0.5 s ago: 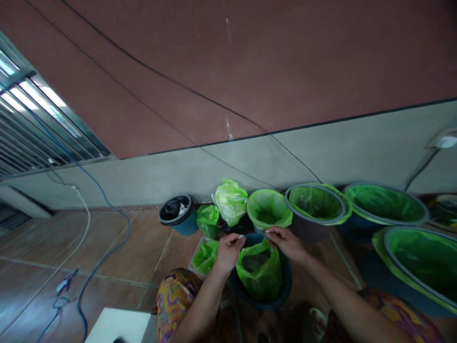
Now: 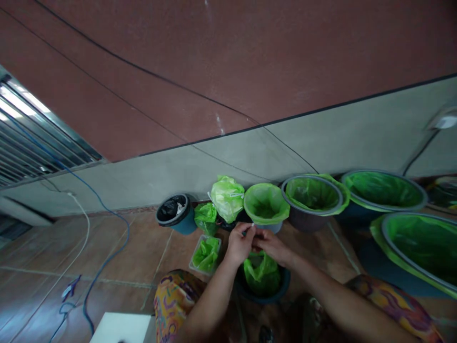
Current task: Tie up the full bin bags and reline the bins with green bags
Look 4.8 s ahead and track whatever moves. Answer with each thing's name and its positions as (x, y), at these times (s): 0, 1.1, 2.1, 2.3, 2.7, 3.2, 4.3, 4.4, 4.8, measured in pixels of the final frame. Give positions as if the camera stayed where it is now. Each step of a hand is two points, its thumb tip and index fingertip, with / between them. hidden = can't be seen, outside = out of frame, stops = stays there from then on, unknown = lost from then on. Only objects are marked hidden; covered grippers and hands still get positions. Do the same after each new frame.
left hand: (252, 228)/(254, 226) (240, 234)/(242, 243) (258, 242)/(258, 255) (251, 238)/(259, 249) (254, 244)/(255, 245) (256, 251)/(264, 246) (246, 243)/(248, 243) (246, 244)/(247, 244) (247, 246)/(247, 249)
right hand: (246, 241)/(250, 242) (252, 229)/(256, 234) (255, 249)/(254, 245) (264, 258)/(258, 250) (262, 246)/(267, 251) (258, 239)/(251, 242) (253, 245)/(253, 253) (252, 243)/(249, 247) (252, 246)/(252, 250)

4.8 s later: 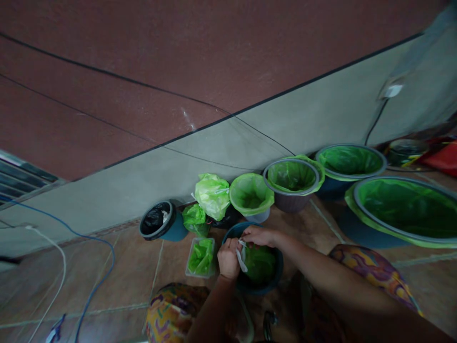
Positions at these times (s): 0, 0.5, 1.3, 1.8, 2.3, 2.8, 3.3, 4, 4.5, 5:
left hand: (238, 243)/(239, 246) (236, 248)/(240, 256) (250, 242)/(251, 247) (241, 237)/(243, 243) (243, 242)/(239, 241) (243, 245)/(244, 239) (243, 243)/(242, 246) (247, 259)/(243, 244) unknown
right hand: (242, 242)/(243, 247) (249, 229)/(252, 232) (237, 227)/(237, 232) (247, 242)/(244, 247) (247, 242)/(249, 248) (246, 239)/(241, 244) (243, 243)/(245, 251) (254, 238)/(250, 240) (261, 257)/(257, 259) (252, 257)/(244, 254)

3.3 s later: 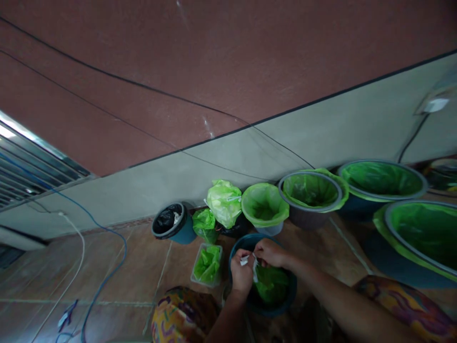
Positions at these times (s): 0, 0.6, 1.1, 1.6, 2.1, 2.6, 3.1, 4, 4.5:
full green bin bag with white drawstring: (271, 284) (270, 278) (269, 281) (270, 278) (270, 283) (224, 234) (200, 208) (199, 215) (199, 217)
left hand: (254, 256)/(252, 259) (257, 273)/(253, 256) unknown
right hand: (254, 255)/(256, 264) (266, 251)/(261, 253) (272, 274)/(268, 275) (262, 272)/(254, 268) unknown

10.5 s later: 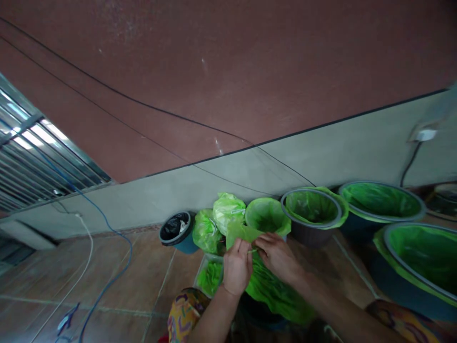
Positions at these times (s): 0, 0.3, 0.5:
empty green bin bag: (271, 278) (271, 279) (262, 281)
left hand: (244, 253)/(251, 253) (228, 260)/(234, 257) (219, 263)/(222, 261)
right hand: (260, 251)/(252, 251) (272, 237)/(265, 239) (286, 232)/(277, 234)

